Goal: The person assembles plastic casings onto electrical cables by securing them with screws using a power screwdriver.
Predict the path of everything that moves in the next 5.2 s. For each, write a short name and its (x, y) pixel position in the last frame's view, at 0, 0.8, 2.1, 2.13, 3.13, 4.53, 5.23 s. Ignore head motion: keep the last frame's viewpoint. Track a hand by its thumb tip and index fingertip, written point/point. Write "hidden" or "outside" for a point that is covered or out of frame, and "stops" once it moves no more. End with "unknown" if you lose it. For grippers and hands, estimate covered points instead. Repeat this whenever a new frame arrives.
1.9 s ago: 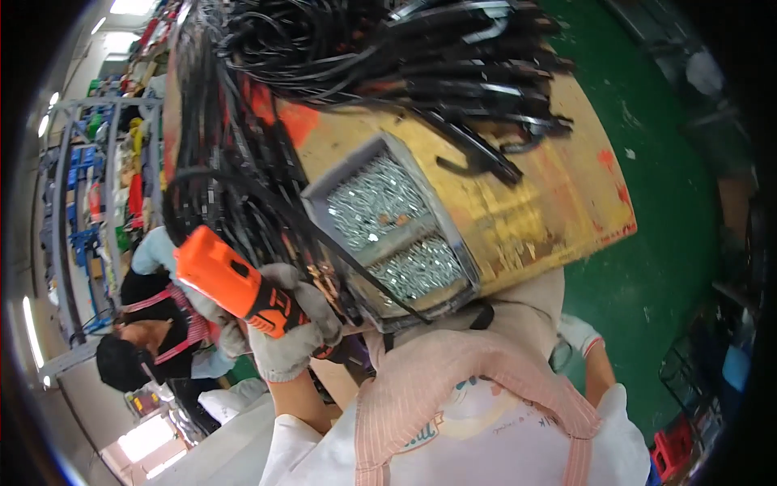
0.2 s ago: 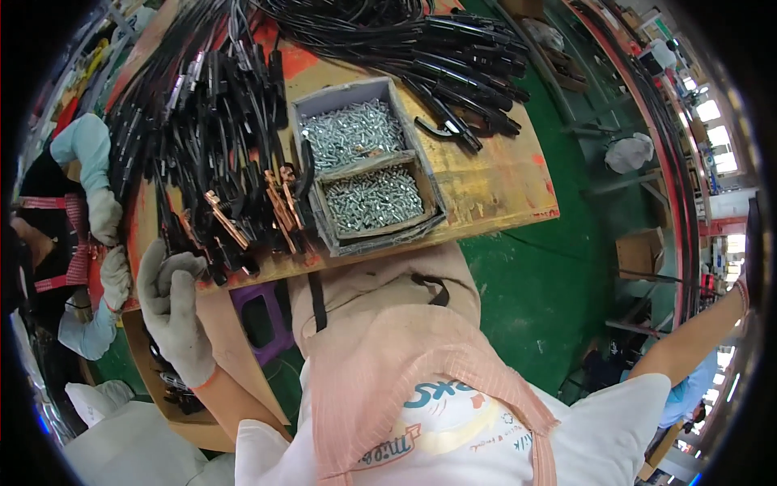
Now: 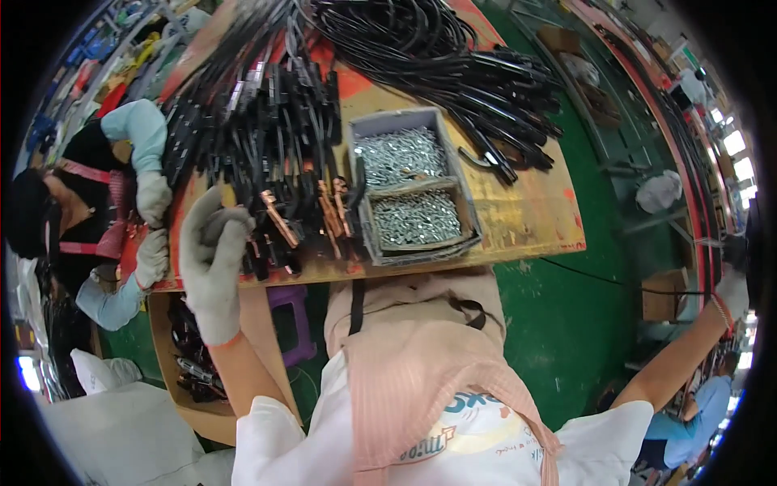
black electrode holder with cable: hidden hidden hidden hidden hidden (343, 93) (324, 126)
left hand: (241, 220)/(229, 191) (386, 190)/(359, 183) (323, 206)/(299, 211) (313, 206)/(291, 210) (284, 94)/(284, 89) (283, 238)/(281, 235) (271, 158)/(266, 153)

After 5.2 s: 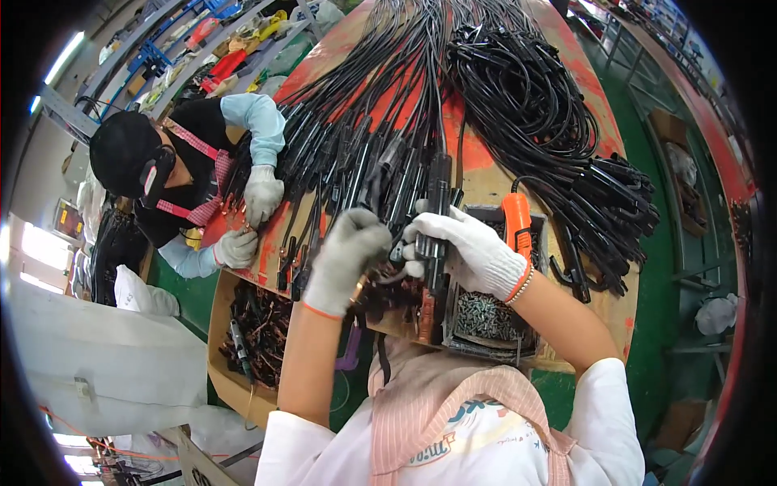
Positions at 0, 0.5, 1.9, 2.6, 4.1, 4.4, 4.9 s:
black electrode holder with cable: (437, 225) (414, 235) hidden hidden (443, 244) (440, 237) (436, 223)
copper clamp with loose black casing: (374, 207) (368, 228) (370, 218) (346, 226) (345, 210) stops
left hand: (379, 232)/(375, 223) (370, 230)/(372, 223) (367, 266)/(366, 266) (311, 306)/(316, 290) (447, 327)/(437, 301) (394, 291)/(390, 285) (390, 280)/(380, 273)
right hand: (423, 220)/(422, 217) (409, 255)/(403, 239) (371, 244)/(380, 252) (375, 247)/(373, 236) (447, 200)/(471, 189) (432, 205)/(454, 207) (422, 157)/(414, 167)

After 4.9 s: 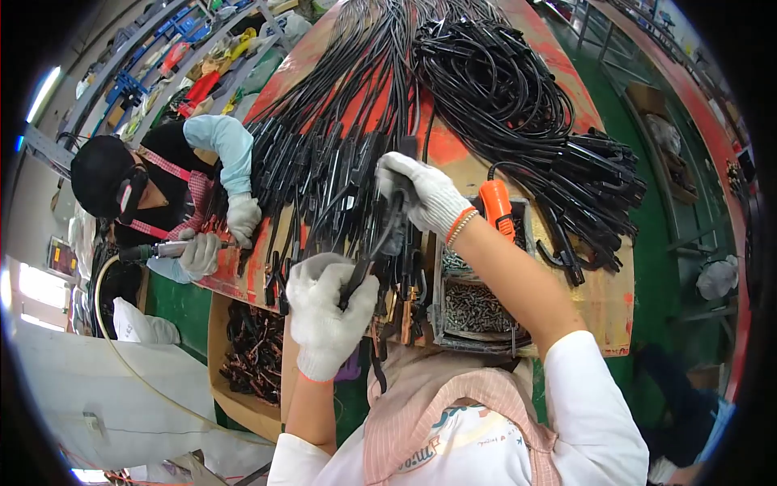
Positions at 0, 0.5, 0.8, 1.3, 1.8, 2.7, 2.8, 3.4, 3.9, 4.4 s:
orange power screwdriver: (501, 221) (501, 221) (501, 221) (501, 221) (501, 221) (501, 221) (501, 221) (562, 234) (682, 378) (575, 318)
black electrode holder with cable: (410, 219) (434, 242) (425, 228) (446, 242) (457, 251) (429, 278) (430, 278) (428, 277) (455, 274) (453, 272)
left hand: (366, 281)/(355, 274) (408, 279)/(392, 240) (397, 240)/(383, 203) (418, 216)/(401, 182) (438, 239)/(438, 210) (444, 325)/(438, 308) (445, 323)/(438, 304) (453, 327)/(444, 298) (471, 325)/(468, 296) (436, 290)/(468, 289)
right hand: (388, 154)/(382, 164) (409, 154)/(406, 165) (403, 143)/(406, 151) (446, 143)/(457, 168) (457, 147)/(453, 157) (477, 291)/(478, 287) (475, 307)/(473, 303) (556, 244)/(558, 221) (693, 401)/(718, 370) (568, 327)/(632, 288)

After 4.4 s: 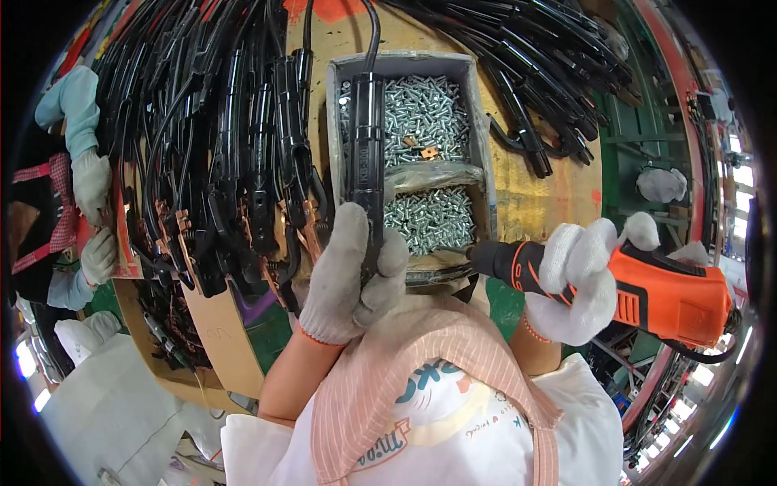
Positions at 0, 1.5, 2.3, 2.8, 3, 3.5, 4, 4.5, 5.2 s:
orange power screwdriver: (613, 286) (607, 240) (638, 332) (644, 147) (618, 109) (638, 127) (627, 125) (680, 175) (638, 211)
black electrode holder with cable: (365, 170) (384, 176) (407, 166) (363, 161) (380, 161) (380, 161) (384, 159) stops
left hand: (342, 209)/(393, 194) (352, 205)/(427, 251) (384, 198)/(428, 211) (408, 240)/(387, 207) (416, 234)/(380, 196) (421, 232)/(372, 197) (431, 230)/(386, 191) stops
right hand: (586, 285)/(671, 233) (646, 210)/(668, 180) (675, 343)/(748, 268) (644, 158)/(681, 137) (575, 129)/(653, 101) (598, 113)/(659, 101) (549, 108)/(607, 76) (681, 148)/(695, 120) (657, 186)/(689, 143)

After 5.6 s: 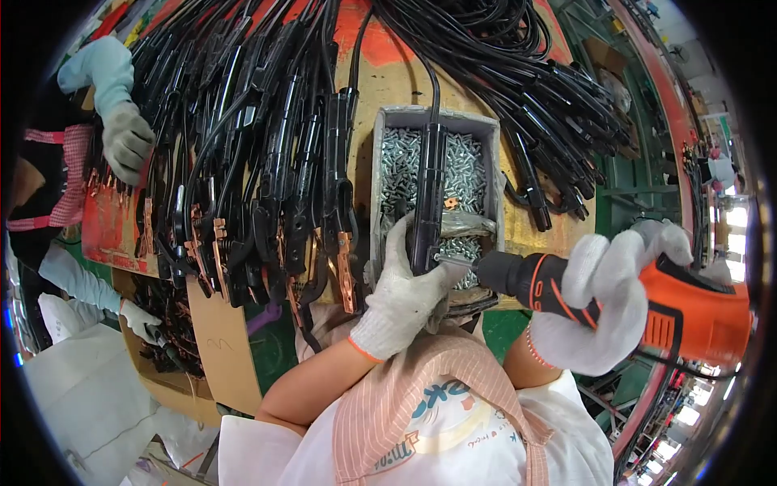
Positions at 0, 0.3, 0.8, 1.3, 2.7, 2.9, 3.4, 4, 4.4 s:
orange power screwdriver: (625, 304) (620, 294) (644, 285) (681, 361) (444, 183) (442, 185) (447, 185) (447, 188) (448, 193)
black electrode holder with cable: (429, 204) (432, 208) (437, 206) (562, 177) (558, 197) stops
black electrode holder with cable: (344, 160) (344, 160) (344, 160) (344, 160) (344, 160) (344, 160) (344, 160) (348, 154) (380, 105)
copper clamp with loose black casing: hidden hidden hidden hidden (293, 163) (293, 163) (258, 146) (289, 155) (289, 155)
left hand: (455, 267)/(411, 224) (449, 271)/(415, 226) (458, 274)/(415, 230) (601, 221)/(551, 185) (242, 247)/(228, 218) (334, 262)/(327, 233) (225, 227)/(212, 220) (348, 240)/(343, 220) (389, 198)/(365, 188)
right hand: (630, 298)/(687, 250) (664, 315)/(662, 241) (627, 299)/(670, 241) (694, 368)/(707, 353) (454, 186)/(479, 136) (451, 188)/(474, 140) (458, 191)/(476, 145) (464, 189)/(485, 148) (437, 87)/(448, 64)

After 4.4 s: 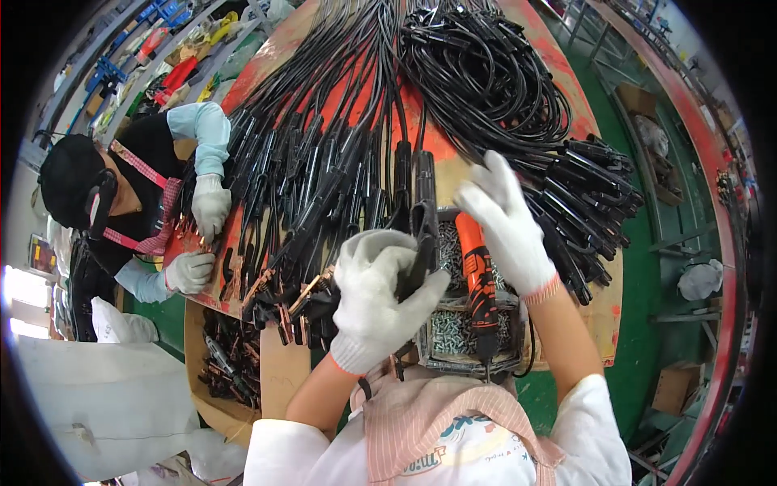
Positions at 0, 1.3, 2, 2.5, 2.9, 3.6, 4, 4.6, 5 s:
orange power screwdriver: (478, 270) (478, 270) (478, 270) (478, 270) (478, 270) (594, 364) (592, 356) (571, 350) (594, 354)
black electrode holder with cable: (425, 219) (439, 264) (449, 271) (430, 274) (447, 263) (452, 265) (455, 266) stops
left hand: (432, 282)/(415, 275) (415, 240)/(411, 212) (467, 324)/(457, 297) (436, 353)/(419, 314) (464, 321)/(461, 296) (468, 306)/(464, 304) (474, 308)/(468, 301) (474, 311)/(463, 291) (478, 299)/(469, 292)
right hand: (467, 197)/(478, 171) (437, 161)/(432, 179) (538, 292)/(551, 267) (536, 338)/(538, 330) (554, 328)/(562, 315) (634, 337)/(638, 294) (630, 359)/(650, 319) (590, 347)/(614, 319) (630, 346)/(650, 310)

